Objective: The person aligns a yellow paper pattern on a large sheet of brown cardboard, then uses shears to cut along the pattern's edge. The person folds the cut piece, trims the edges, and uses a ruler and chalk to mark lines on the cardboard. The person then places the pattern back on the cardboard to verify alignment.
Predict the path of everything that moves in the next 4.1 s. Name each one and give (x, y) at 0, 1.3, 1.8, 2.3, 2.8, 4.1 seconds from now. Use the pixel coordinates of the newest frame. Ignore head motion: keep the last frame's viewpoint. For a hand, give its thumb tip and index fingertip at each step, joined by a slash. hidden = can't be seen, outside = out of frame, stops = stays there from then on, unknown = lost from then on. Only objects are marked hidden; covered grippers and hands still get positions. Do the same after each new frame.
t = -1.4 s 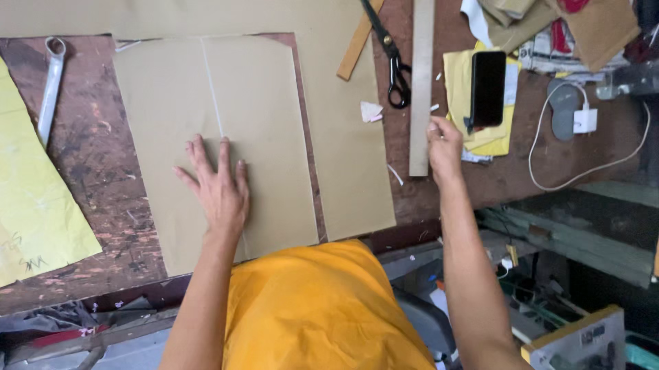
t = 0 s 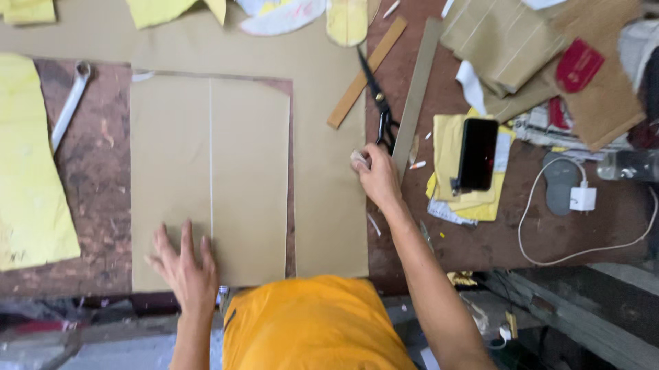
brown cut panel with white back and chalk line: (210, 181) (204, 192) (195, 193) (181, 220) (182, 233) (179, 231)
triangular tailor's chalk: (358, 159) (391, 83) stops
left hand: (206, 240)/(189, 221) (178, 259)/(140, 248) (108, 248)/(93, 231) (213, 247)/(199, 221) (254, 299)/(234, 264) (296, 231)/(278, 195)
right hand: (356, 161)/(363, 153) (272, 128)/(278, 99) (279, 161)/(288, 130) (300, 241)/(310, 247) (340, 220)/(340, 216) (406, 177)/(415, 163)

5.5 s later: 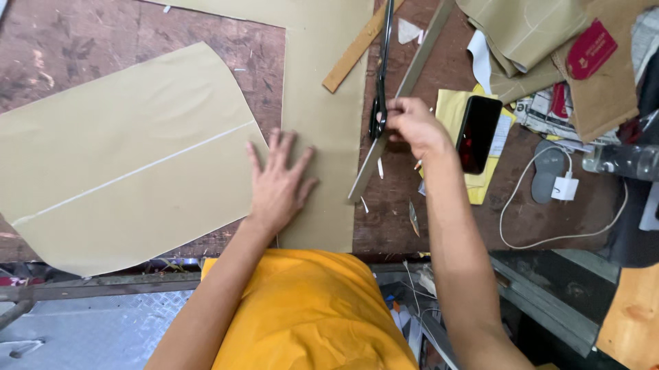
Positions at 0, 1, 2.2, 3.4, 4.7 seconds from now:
brown cut panel with white back and chalk line: (129, 164) (136, 162) (133, 175) (121, 176) (118, 171)
black tailor's shears: (382, 72) (325, 190) (296, 209) (297, 204) (306, 218)
long metal ruler: (403, 95) (423, 94) stops
left hand: (312, 180)/(309, 147) (264, 144)/(252, 115) (256, 144)/(245, 118) (254, 145)/(241, 118) (268, 171)/(269, 150)
right hand: (382, 117)/(380, 112) (345, 229)/(331, 227) (302, 251)/(296, 243) (305, 249)/(300, 238) (316, 266)/(312, 255)

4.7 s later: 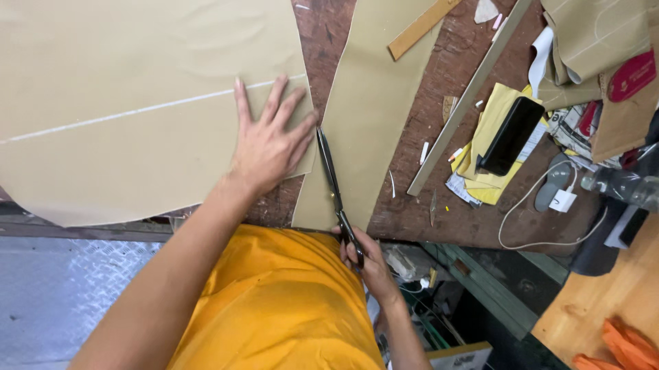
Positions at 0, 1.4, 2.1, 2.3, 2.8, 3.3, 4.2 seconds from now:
brown cut panel with white back and chalk line: (144, 103) (146, 97) (148, 84) (166, 85) (124, 73) (137, 117) (144, 79)
black tailor's shears: (336, 196) (391, 137) (362, 129) stops
left hand: (310, 138)/(317, 115) (287, 170)/(285, 131) (252, 172)/(249, 126) (239, 175)/(239, 129) (43, 157)/outside outside/(7, 166) outside
right hand: (346, 249)/(334, 236) (371, 186)/(388, 170) (299, 96)/(307, 95) (323, 102)/(323, 106) (300, 125)/(325, 107) (302, 171)/(313, 143) (301, 80)/(309, 87)

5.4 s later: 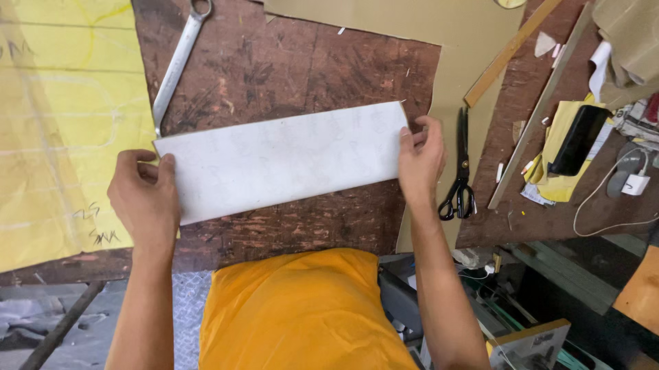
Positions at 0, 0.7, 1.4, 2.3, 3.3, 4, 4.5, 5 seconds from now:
brown cut panel with white back and chalk line: (283, 162) (287, 157) (293, 162) (297, 161) (301, 160) (295, 158) (297, 160) (316, 149)
black tailor's shears: (463, 165) (463, 165) (463, 165) (463, 165) (463, 165) (463, 165) (463, 165) (482, 159)
left hand: (170, 160)/(154, 158) (310, 183)/(298, 145) (283, 176)/(256, 136) (279, 172)/(252, 137) (279, 173)/(249, 137) (299, 167)/(290, 136) (410, 152)/(412, 126) (416, 151)/(411, 122)
right hand: (404, 134)/(417, 122) (365, 153)/(380, 129) (366, 168)/(378, 139) (365, 175)/(374, 146) (384, 170)/(401, 143) (384, 169)/(402, 143) (402, 161)/(410, 140) (465, 210)/(488, 186)

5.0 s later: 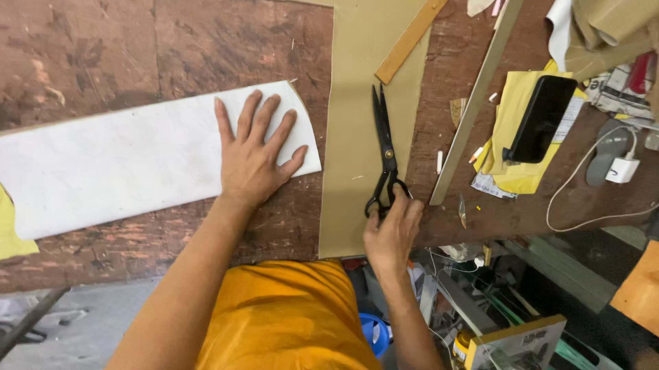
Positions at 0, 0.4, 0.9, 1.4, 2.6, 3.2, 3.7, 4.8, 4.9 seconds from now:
brown cut panel with white back and chalk line: (160, 156) (165, 160) (162, 171) (166, 166) (162, 175) (154, 175) stops
black tailor's shears: (388, 155) (384, 158) (345, 200) (331, 202) (325, 190) (326, 189) (327, 181) (332, 167) (329, 161)
left hand: (303, 150)/(290, 117) (304, 153)/(289, 114) (295, 158)/(281, 124) (291, 155)/(281, 121) (285, 154)/(273, 117) (284, 156)/(272, 116) (282, 158)/(270, 117) (286, 159)/(262, 119) (287, 159)/(262, 119)
right hand: (376, 213)/(398, 186) (387, 211)/(396, 192) (372, 249)/(353, 240) (347, 252)/(335, 238) (335, 244)/(329, 226) (339, 243)/(332, 224) (340, 238)/(333, 218) (353, 218)/(341, 202) (351, 215)/(341, 200)

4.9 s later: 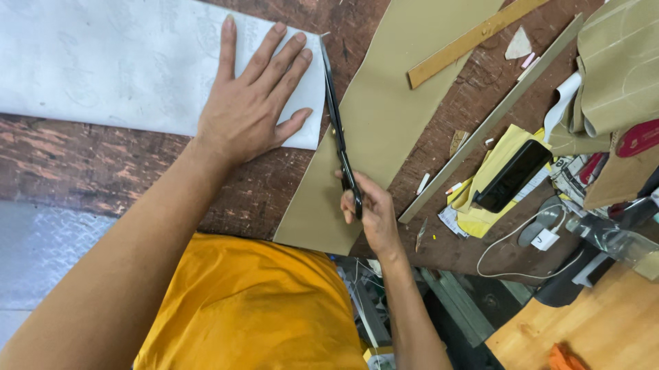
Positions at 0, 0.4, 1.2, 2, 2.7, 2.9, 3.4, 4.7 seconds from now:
brown cut panel with white back and chalk line: (139, 64) (138, 64) (108, 61) outside (186, 98) outside (122, 44) (160, 37)
black tailor's shears: (338, 134) (340, 135) (428, 120) (438, 82) stops
left hand: (307, 112)/(300, 56) (306, 110)/(298, 56) (301, 108)/(302, 53) outside (204, 56)/(207, 52) outside outside (127, 64)/outside
right hand: (348, 195)/(338, 177) (352, 194)/(341, 172) (407, 176)/(404, 161) (398, 162)/(409, 147) (238, 85)/(232, 70) (335, 58)/(325, 46) (260, 75)/(312, 52) (237, 153)/(247, 133)

